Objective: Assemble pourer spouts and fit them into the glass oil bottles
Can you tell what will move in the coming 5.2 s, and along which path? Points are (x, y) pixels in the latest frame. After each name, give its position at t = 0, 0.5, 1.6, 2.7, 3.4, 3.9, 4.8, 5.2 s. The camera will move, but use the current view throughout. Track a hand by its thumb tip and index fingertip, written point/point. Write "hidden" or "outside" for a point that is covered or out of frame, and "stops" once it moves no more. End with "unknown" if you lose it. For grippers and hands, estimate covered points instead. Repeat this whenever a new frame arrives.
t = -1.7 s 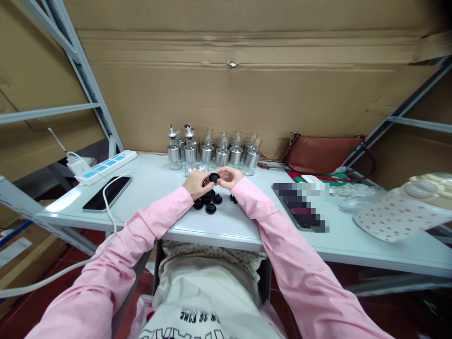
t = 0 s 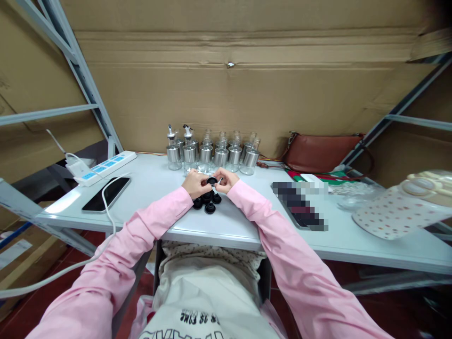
silver pourer spout: (214, 186) (214, 184) (205, 179) (212, 178) (212, 182) stops
black spout lever: hidden hidden (232, 177) (220, 176) stops
left hand: (210, 185)/(205, 189) (210, 182)/(206, 183) (208, 179)/(215, 174) (217, 184)/(216, 176) (219, 192)/(213, 181) stops
right hand: (214, 187)/(215, 180) (215, 184)/(216, 175) (232, 177)/(228, 176) (221, 176)/(220, 172) (219, 180)/(217, 175) stops

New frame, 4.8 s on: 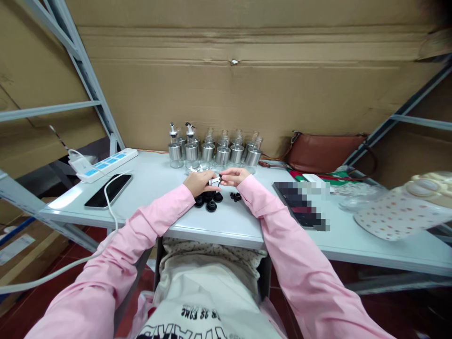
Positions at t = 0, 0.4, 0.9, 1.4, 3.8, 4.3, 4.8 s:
silver pourer spout: (215, 181) (214, 181) (214, 181) (214, 178) (205, 171) stops
black spout lever: (220, 178) (220, 178) (220, 179) (220, 176) (204, 168) (207, 169) (208, 166)
left hand: (221, 190)/(213, 179) (220, 189)/(212, 179) (220, 188)/(213, 180) (222, 184)/(214, 179) (206, 172)/(207, 173) (211, 171)/(210, 171) (211, 170)/(205, 164)

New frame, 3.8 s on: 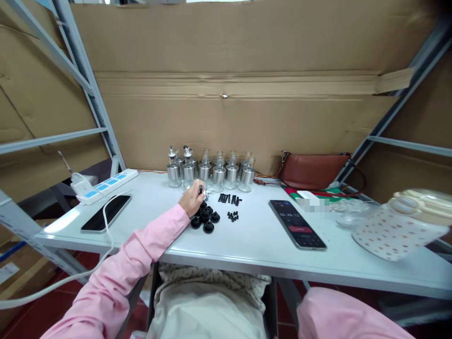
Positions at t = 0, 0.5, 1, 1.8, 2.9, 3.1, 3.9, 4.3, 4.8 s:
silver pourer spout: (202, 191) (202, 191) (200, 189) (237, 172) (256, 184) (248, 189) (242, 190) (242, 192) (242, 196)
round black stopper: hidden hidden hidden (231, 171) (249, 189) (242, 194) (242, 198) hidden hidden
black spout lever: (201, 188) (204, 189) (205, 187) hidden (264, 173) (252, 178) (244, 182) hidden hidden
glass oil bottle with steel sleeve: (204, 173) (204, 173) (204, 173) (204, 174) (237, 221) stops
left hand: (203, 192)/(204, 193) (207, 191)/(206, 191) (208, 190)/(202, 184) (207, 160)/(208, 156) (244, 207)/(236, 200) (244, 208)/(229, 199) (244, 189)/(250, 194) (245, 193)/(247, 202) (244, 197)/(248, 201)

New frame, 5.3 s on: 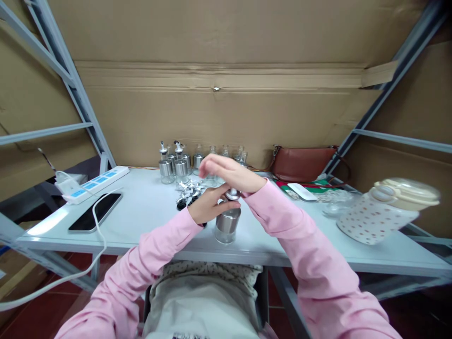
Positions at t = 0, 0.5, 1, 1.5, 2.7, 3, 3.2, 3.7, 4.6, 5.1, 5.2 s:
silver pourer spout: (232, 193) (193, 137) (199, 147) hidden (197, 149) stops
black spout lever: hidden (191, 130) (197, 141) hidden (197, 144) stops
glass oil bottle with steel sleeve: (227, 219) (194, 161) (199, 168) hidden (196, 169) stops
silver pourer spout: hidden hidden hidden hidden (199, 189) (198, 188) (201, 182) (210, 181) stops
left hand: (240, 205)/(238, 195) (198, 144)/(196, 135) (203, 152)/(201, 146) unknown
right hand: (206, 162)/(205, 172) (253, 146)/(245, 150) (245, 164)/(245, 162) (215, 177)/(211, 177) (214, 186)/(212, 183) (213, 189)/(211, 184) (211, 191)/(210, 185) (215, 181)/(214, 181) (220, 205)/(220, 204) (220, 197)/(218, 197) (221, 200)/(219, 199)

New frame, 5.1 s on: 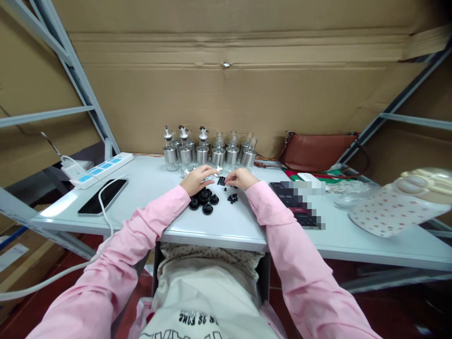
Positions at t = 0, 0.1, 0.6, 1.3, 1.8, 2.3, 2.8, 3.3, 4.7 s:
tiny black spout cap: (225, 189) (225, 189) (222, 193) (224, 169) (226, 167) (227, 169) (228, 169) (231, 166) (229, 170)
left hand: (215, 182)/(219, 174) (215, 182)/(219, 174) (215, 182)/(218, 174) (216, 182)/(219, 175) (218, 183)/(222, 174) (219, 186)/(224, 177) (219, 185)/(224, 175) (196, 168)/(198, 167) (209, 169)/(206, 172)
right hand: (226, 185)/(224, 184) (227, 187)/(225, 186) (223, 194)/(221, 192) (223, 171)/(223, 168) (226, 165)/(218, 168) (224, 163)/(220, 171) (225, 162)/(222, 170) (230, 160)/(233, 163) (226, 162)/(227, 166)

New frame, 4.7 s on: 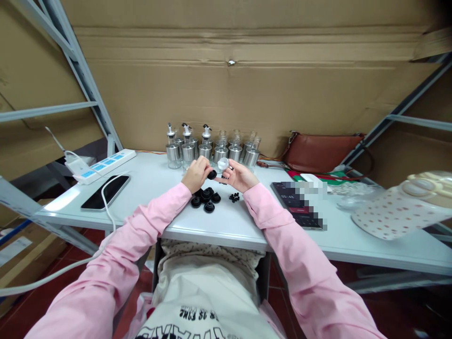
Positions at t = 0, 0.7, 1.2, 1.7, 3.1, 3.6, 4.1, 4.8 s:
silver pourer spout: (223, 164) (222, 166) (223, 164) (222, 164) (225, 170) (225, 173) stops
round black stopper: (212, 174) (220, 179) stops
left hand: (211, 167)/(208, 170) (219, 179)/(218, 177) (218, 181)/(221, 175) (220, 184)/(220, 178) (222, 184)/(217, 179) (222, 185)/(219, 175) (223, 186)/(228, 171) (224, 185)/(224, 174)

